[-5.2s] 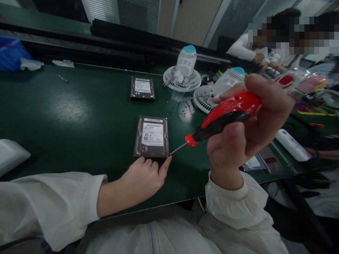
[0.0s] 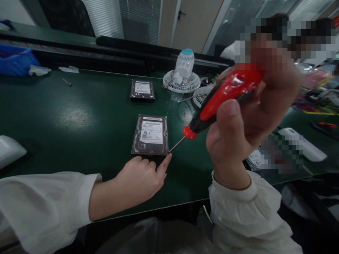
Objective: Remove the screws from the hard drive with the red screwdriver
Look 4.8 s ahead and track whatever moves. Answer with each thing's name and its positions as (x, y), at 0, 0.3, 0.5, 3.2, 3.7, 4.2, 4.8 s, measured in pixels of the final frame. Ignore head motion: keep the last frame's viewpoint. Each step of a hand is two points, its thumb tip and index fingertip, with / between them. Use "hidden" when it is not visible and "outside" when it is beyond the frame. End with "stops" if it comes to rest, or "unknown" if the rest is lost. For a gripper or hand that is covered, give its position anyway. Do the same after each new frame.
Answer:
red and black screwdriver: (213, 107) (211, 103) hidden hidden (203, 103) (204, 101) (206, 102)

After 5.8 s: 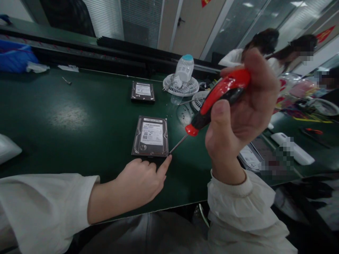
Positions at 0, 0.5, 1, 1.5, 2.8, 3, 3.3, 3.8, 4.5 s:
red and black screwdriver: (210, 106) (214, 109) (210, 107) (213, 108) (213, 112) (212, 113) (209, 111) (215, 113) (212, 113)
right hand: (220, 113)/(256, 59) (225, 116)/(256, 59) (229, 122)/(257, 57) (224, 114)/(263, 60) (232, 122)/(267, 58) (222, 121)/(266, 62) (227, 121)/(259, 60) (223, 122)/(266, 60) (237, 121)/(271, 60)

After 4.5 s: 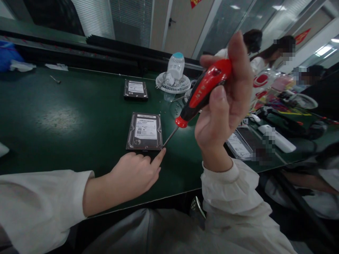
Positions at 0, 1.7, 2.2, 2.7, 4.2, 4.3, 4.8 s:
right hand: (218, 105)/(238, 45) (220, 102)/(235, 40) (204, 97)/(230, 43) (222, 93)/(220, 36) (209, 95)/(225, 43) (216, 98)/(229, 44) (220, 92)/(228, 41)

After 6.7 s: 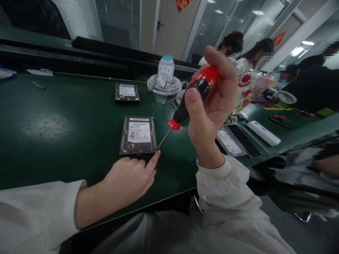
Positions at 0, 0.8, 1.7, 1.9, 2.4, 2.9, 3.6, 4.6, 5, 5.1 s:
red and black screwdriver: (185, 105) (184, 102) (183, 100) (182, 100) (184, 104) (182, 101) (182, 100) (185, 127) (174, 143) (173, 145)

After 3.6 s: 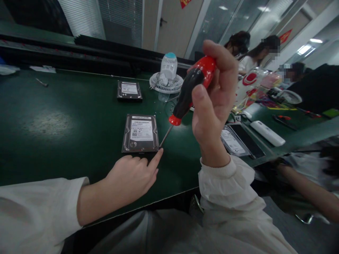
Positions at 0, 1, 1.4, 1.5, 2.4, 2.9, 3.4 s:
red and black screwdriver: (186, 98) (188, 125) (176, 142) (175, 144) (175, 142) stops
left hand: (154, 168)/(162, 150) (153, 169)/(161, 151) (154, 168)/(160, 150) (154, 169)/(160, 151) (154, 169)/(162, 153) (158, 114)/(155, 114) (162, 114)/(161, 107)
right hand: (196, 89)/(200, 50) (188, 135)/(199, 124) (179, 157)/(176, 157) (178, 158)/(174, 158) (173, 172)/(174, 159) (174, 162)/(175, 152) (176, 155)/(175, 150)

